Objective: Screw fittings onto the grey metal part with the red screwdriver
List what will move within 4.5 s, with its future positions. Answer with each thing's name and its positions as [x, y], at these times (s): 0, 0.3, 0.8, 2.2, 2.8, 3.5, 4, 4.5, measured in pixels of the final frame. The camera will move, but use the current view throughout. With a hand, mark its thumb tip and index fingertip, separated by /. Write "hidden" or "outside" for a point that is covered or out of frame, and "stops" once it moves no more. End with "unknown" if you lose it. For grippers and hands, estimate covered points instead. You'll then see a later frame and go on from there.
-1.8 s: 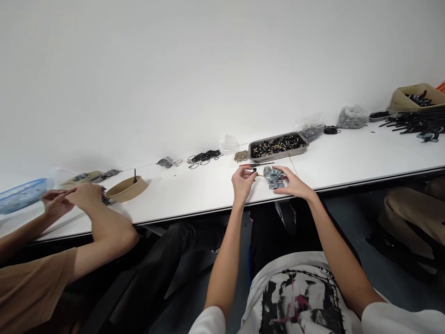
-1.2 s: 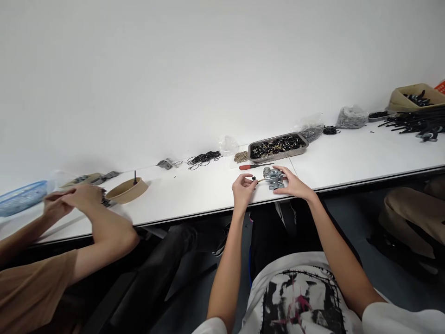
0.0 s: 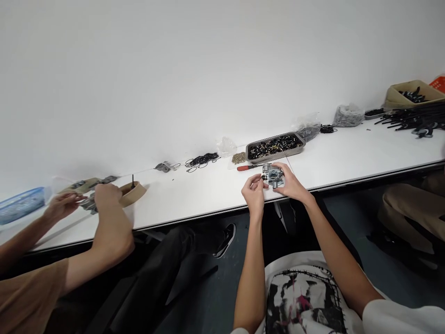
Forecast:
left hand: [263, 177]/[262, 176] [262, 180]/[259, 178] [260, 179]/[258, 180] [257, 178]/[256, 178] [262, 181]/[262, 178] [267, 176]/[262, 172] [260, 170]/[262, 168] [250, 171]/[247, 169]
right hand: [275, 187]/[270, 165] [276, 188]/[268, 168] [276, 189]/[266, 172] [274, 189]/[266, 172] [274, 188]/[268, 171] [266, 191]/[267, 171] [266, 186]/[267, 166] [268, 185]/[269, 169]

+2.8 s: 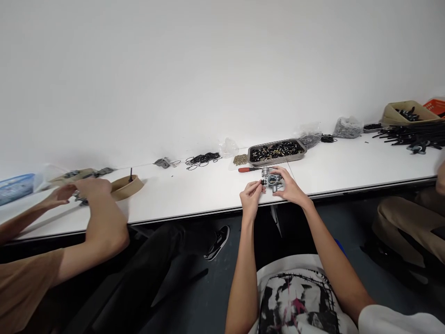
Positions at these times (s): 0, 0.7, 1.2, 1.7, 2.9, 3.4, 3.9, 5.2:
grey metal part: [273, 180] [274, 183] [275, 183] [276, 183] [276, 181] [282, 175] stops
red screwdriver: [251, 169] [251, 169] [251, 169] [252, 170] [228, 164] [223, 166] stops
small black fitting: [263, 182] [265, 179] [266, 178] [268, 177] [270, 176] [279, 168] stops
left hand: [264, 183]/[263, 181] [268, 179]/[264, 176] [262, 173]/[264, 171] [251, 174]/[249, 172] [230, 163]/[226, 161] [221, 164]/[218, 163] [224, 164]/[221, 163] [221, 165]/[218, 165]
right hand: [274, 192]/[270, 174] [267, 194]/[268, 175] [267, 189]/[269, 170] [269, 189]/[270, 173] [270, 186]/[271, 172] [276, 175]/[283, 163] [282, 171]/[286, 165] [247, 177]/[248, 173]

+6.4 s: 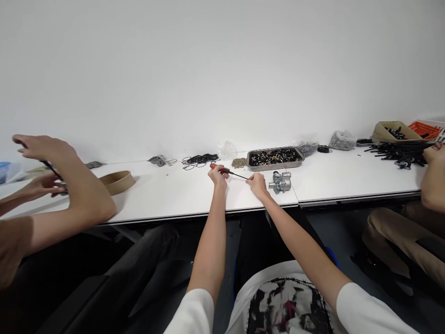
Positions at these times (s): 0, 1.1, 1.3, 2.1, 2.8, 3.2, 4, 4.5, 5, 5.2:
red screwdriver: [226, 171] [233, 161] [232, 158] [250, 153] [263, 158] stops
left hand: [223, 167]/[220, 167] [237, 157]/[233, 156] [236, 156]/[232, 154] [254, 149]/[250, 148] [268, 154]/[263, 152] stops
right hand: [247, 181]/[248, 183] [243, 187]/[248, 180] [267, 182]/[268, 175] [275, 187]/[275, 174] stops

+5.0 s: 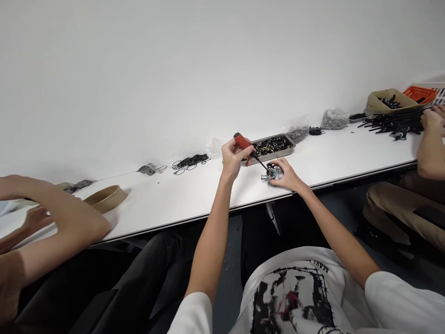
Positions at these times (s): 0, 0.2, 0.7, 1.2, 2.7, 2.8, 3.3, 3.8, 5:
red screwdriver: [250, 150] [250, 150] [251, 150] [247, 148] [237, 145] [237, 145] [245, 150] [248, 150] [266, 147]
left hand: [254, 147]/[250, 145] [254, 146]/[250, 145] [255, 147]/[251, 145] [252, 144]/[247, 143] [240, 140]/[236, 138] [241, 141]/[237, 139] [249, 145]/[245, 143] [254, 146]/[249, 145] [273, 140]/[276, 132]

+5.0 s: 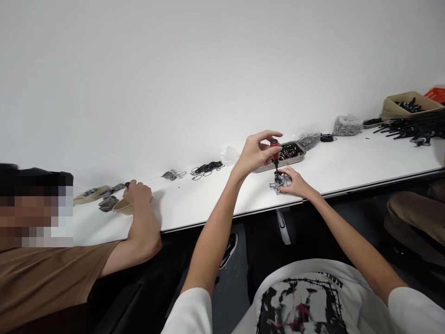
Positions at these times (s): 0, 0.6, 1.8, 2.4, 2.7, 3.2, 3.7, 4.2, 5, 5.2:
left hand: [282, 148]/[285, 140] [282, 151]/[284, 149] [279, 151]/[280, 146] [279, 152]/[282, 145] [277, 150]/[280, 146] [279, 153]/[279, 149] [276, 153]/[279, 150] [276, 149]/[281, 145] [277, 154]/[278, 151] [277, 154]/[277, 147]

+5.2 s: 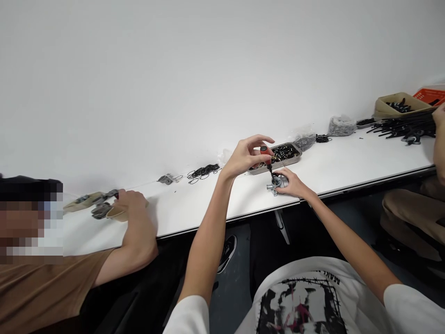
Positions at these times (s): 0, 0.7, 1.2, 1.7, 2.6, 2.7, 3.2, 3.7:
left hand: [272, 156]/[272, 148] [272, 154]/[275, 151] [273, 155]/[276, 148] [276, 154]/[278, 153] [274, 153]/[275, 146] [276, 155]/[275, 151] [272, 150]/[273, 147] [275, 146]/[261, 146]

